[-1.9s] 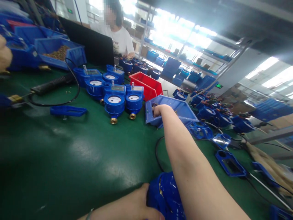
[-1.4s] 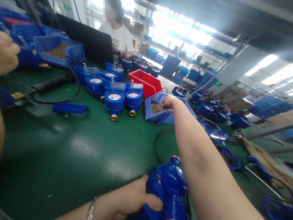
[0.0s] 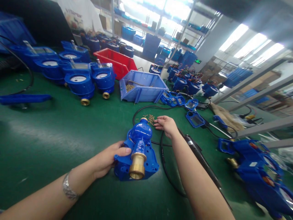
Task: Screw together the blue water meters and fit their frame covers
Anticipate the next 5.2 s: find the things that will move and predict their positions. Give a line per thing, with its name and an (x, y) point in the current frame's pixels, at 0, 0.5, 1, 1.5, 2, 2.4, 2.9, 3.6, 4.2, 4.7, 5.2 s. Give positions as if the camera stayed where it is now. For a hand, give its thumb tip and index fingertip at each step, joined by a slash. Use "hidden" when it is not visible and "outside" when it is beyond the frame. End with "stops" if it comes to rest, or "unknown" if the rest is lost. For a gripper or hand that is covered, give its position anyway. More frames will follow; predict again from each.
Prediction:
blue water meter with brass ends: (137, 152) (138, 151) (138, 152) (138, 151) (138, 150) (138, 150) (138, 150) (137, 150) (141, 150) (146, 152) (146, 151)
left hand: (133, 150)/(138, 145) (134, 150)/(139, 147) (134, 150)/(138, 147) (133, 150)/(138, 147) (134, 151)/(139, 147) (134, 151)/(138, 148) (133, 151)/(138, 148) (133, 150)/(138, 149) (138, 151)/(139, 147) (148, 156)/(148, 153) (150, 155)/(148, 152)
right hand: (157, 116)/(156, 117) (162, 116)/(160, 118) (159, 132)/(160, 130) (151, 147)/(147, 148) (161, 147)/(159, 141) (163, 153)/(162, 147) (162, 160)/(162, 155) (156, 166)/(151, 167) (170, 173)/(170, 174) (158, 181)/(158, 181) (156, 174)/(157, 180)

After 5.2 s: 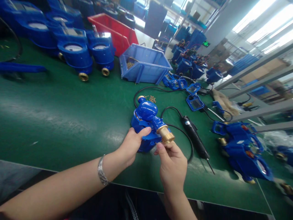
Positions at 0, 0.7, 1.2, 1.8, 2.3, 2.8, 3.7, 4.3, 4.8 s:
blue water meter with brass ends: (148, 125) (142, 123) (157, 124) (163, 122) (160, 117) (157, 114) (164, 128) hidden hidden
black corded electric screwdriver: (195, 137) (195, 137) (195, 135) (253, 135) (209, 92) (204, 97) (285, 114) hidden hidden
right hand: (157, 142)/(157, 147) (152, 142)/(158, 139) (188, 131)/(194, 125) (289, 120)/outside (187, 100)/(193, 90) (181, 104)/(188, 98) (237, 121)/(247, 102) unknown

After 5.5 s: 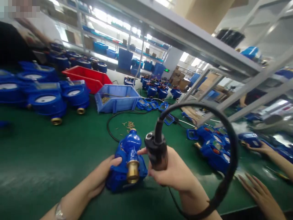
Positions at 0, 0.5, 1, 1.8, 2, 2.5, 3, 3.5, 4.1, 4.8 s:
blue water meter with brass ends: (128, 163) (119, 159) (119, 159) (114, 155) (112, 153) (112, 152) (118, 162) stops
black corded electric screwdriver: (157, 152) (154, 174) (150, 162) (141, 137) (138, 138) (132, 143) (144, 133) (146, 133) (146, 136) (143, 146)
left hand: (125, 156)/(129, 156) (123, 157)/(127, 155) (123, 157)/(127, 154) (124, 159)/(126, 152) (124, 160)/(127, 152) (123, 160)/(126, 151) (117, 134)/(117, 134) (115, 138)/(117, 138) (99, 146)/(102, 145) (89, 156)/(90, 157)
right hand: (151, 174)/(146, 154) (150, 193)/(140, 184) unknown

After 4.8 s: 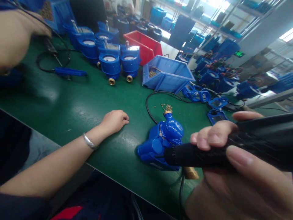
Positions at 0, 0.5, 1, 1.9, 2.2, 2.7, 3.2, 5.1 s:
blue water meter with brass ends: (164, 144) (164, 144) (164, 144) (167, 140) (167, 140) (170, 148) (175, 152) (156, 139)
black corded electric screwdriver: (233, 147) (244, 151) (253, 154) (217, 112) (215, 113) (282, 140) (220, 154) (219, 160)
left hand: (128, 121)/(128, 122) (161, 134)/(161, 137) (163, 137)/(158, 140) (162, 143)/(154, 133) (161, 143)/(154, 133) (161, 143)/(153, 135) (159, 148)/(150, 140) (184, 176)/(179, 173)

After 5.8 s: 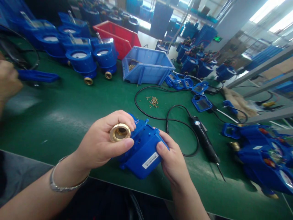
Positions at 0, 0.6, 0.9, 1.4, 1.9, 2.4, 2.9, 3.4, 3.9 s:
blue water meter with brass ends: (139, 147) (145, 148) (150, 144) (159, 146) (154, 144) (156, 136) (151, 145) (151, 143) (152, 142)
left hand: (133, 137)/(132, 133) (154, 138)/(149, 134) (167, 150)/(168, 125) (116, 159)/(116, 137) (145, 155)/(159, 149) (158, 137)/(154, 122) (141, 133)/(143, 131) (138, 161)/(138, 134) (140, 173)/(152, 138)
right hand: (157, 143)/(153, 130) (160, 132)/(154, 125) (171, 133)/(160, 130) (174, 133)/(164, 134) unknown

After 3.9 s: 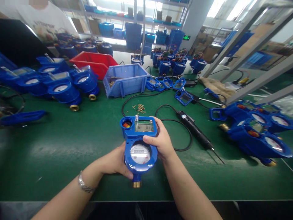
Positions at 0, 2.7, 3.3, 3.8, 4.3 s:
blue water meter with brass ends: (140, 147) (139, 162) (142, 159) (142, 152) (140, 152)
left hand: (134, 180)/(142, 143) (132, 155)/(126, 148) (134, 148)/(133, 143) (128, 152)/(125, 145) (137, 177)/(132, 154)
right hand: (142, 138)/(149, 118) (133, 189)/(142, 157) (137, 184)/(142, 157) (139, 182)/(150, 145) (139, 179)/(152, 152)

